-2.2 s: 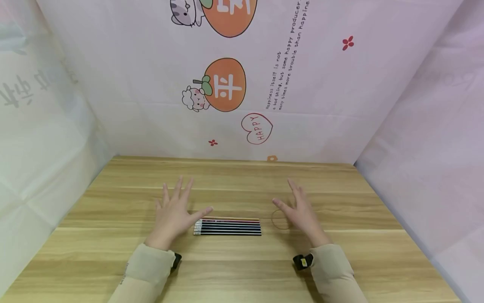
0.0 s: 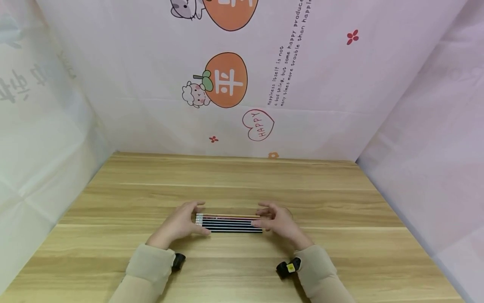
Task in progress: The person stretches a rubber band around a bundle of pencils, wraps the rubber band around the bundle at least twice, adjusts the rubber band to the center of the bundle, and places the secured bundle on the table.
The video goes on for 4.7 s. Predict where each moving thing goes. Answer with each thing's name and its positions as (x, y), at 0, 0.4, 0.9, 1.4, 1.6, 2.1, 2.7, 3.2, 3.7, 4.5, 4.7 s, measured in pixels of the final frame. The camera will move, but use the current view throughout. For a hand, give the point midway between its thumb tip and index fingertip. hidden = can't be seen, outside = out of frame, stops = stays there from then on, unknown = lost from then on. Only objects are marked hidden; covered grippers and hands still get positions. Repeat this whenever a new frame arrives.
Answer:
bundle of pencils: (229, 224) (229, 224) (229, 224) (230, 227) (230, 226) (230, 223) (231, 215) (233, 212) (233, 213) (230, 212) (229, 212)
left hand: (212, 216) (211, 224) (211, 225) (211, 231) (210, 233) (207, 231) (213, 221) (220, 212) stops
right hand: (260, 212) (258, 221) (258, 224) (257, 228) (257, 229) (257, 225) (260, 216) (262, 210) (261, 211) (268, 208) (276, 203)

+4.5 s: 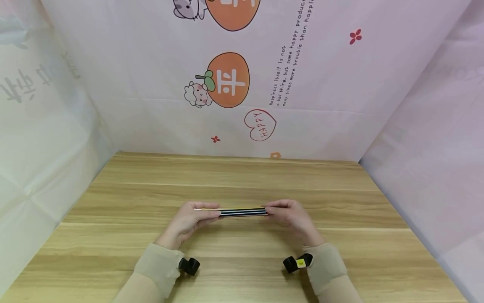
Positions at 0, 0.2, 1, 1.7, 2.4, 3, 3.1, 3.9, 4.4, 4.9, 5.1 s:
tan rubber band: (285, 217) (285, 217) (285, 217) (285, 219) (283, 217) (289, 206) (289, 206) (263, 207) stops
right hand: (270, 208) (278, 203) (297, 205) (297, 219) (296, 205) (296, 199) (294, 199) (261, 205) (259, 209) (256, 211) (255, 211)

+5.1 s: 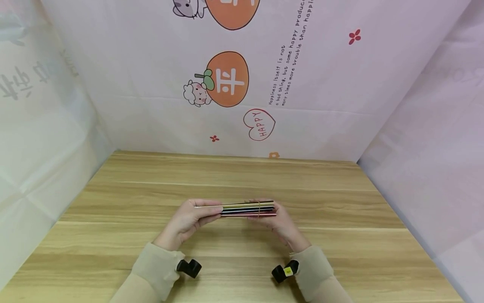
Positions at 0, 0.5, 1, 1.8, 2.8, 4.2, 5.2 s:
bundle of pencils: (236, 210) (242, 217) (241, 205) (237, 200) (236, 209) (245, 224) (238, 200)
tan rubber band: (259, 209) (265, 216) (263, 200) (260, 194) (261, 204) (267, 223) (260, 193)
left hand: (224, 208) (232, 214) (229, 204) (224, 200) (227, 205) (237, 220) (229, 199)
right hand: (255, 210) (260, 199) (269, 192) (273, 190) (259, 199) (260, 205) (273, 194)

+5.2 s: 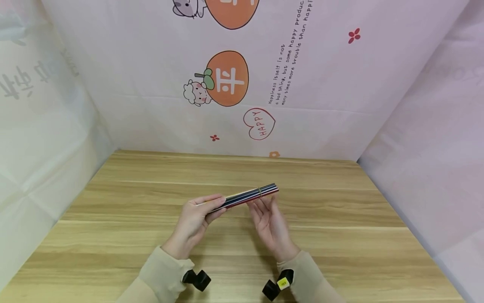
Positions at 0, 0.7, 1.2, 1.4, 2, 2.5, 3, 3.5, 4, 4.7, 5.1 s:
bundle of pencils: (238, 199) (236, 198) (235, 200) (235, 201) (235, 203) (241, 209) (241, 207) (243, 212) (243, 214) stops
tan rubber band: (260, 192) (263, 191) (263, 195) (259, 198) (260, 200) (259, 208) (260, 206) (258, 213) (255, 215) (249, 216) (248, 216)
left hand: (229, 198) (226, 196) (225, 197) (226, 198) (226, 200) (233, 206) (232, 204) (238, 209) (239, 210) stops
right hand: (273, 193) (277, 184) (271, 190) (270, 194) (274, 198) (262, 208) (266, 208) (258, 215) (254, 216) (249, 217) (248, 218)

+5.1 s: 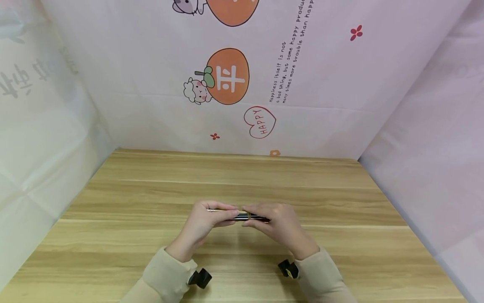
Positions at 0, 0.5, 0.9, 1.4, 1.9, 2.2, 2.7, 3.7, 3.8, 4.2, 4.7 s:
bundle of pencils: (243, 215) (241, 216) (242, 217) (242, 216) (242, 217) (241, 217) (243, 218) (245, 205) (246, 206) (245, 208) (246, 213)
tan rubber band: (249, 215) (247, 217) (247, 218) (246, 216) (247, 217) (246, 217) (248, 218) (249, 205) (249, 206) (249, 209) (250, 213)
left hand: (242, 212) (238, 205) (239, 207) (233, 199) (241, 207) (239, 207) (239, 208) (230, 205) (229, 205) (225, 205) (226, 209)
right hand: (248, 217) (256, 216) (256, 219) (256, 220) (257, 211) (255, 215) (256, 219) (272, 206) (272, 207) (275, 208) (274, 212)

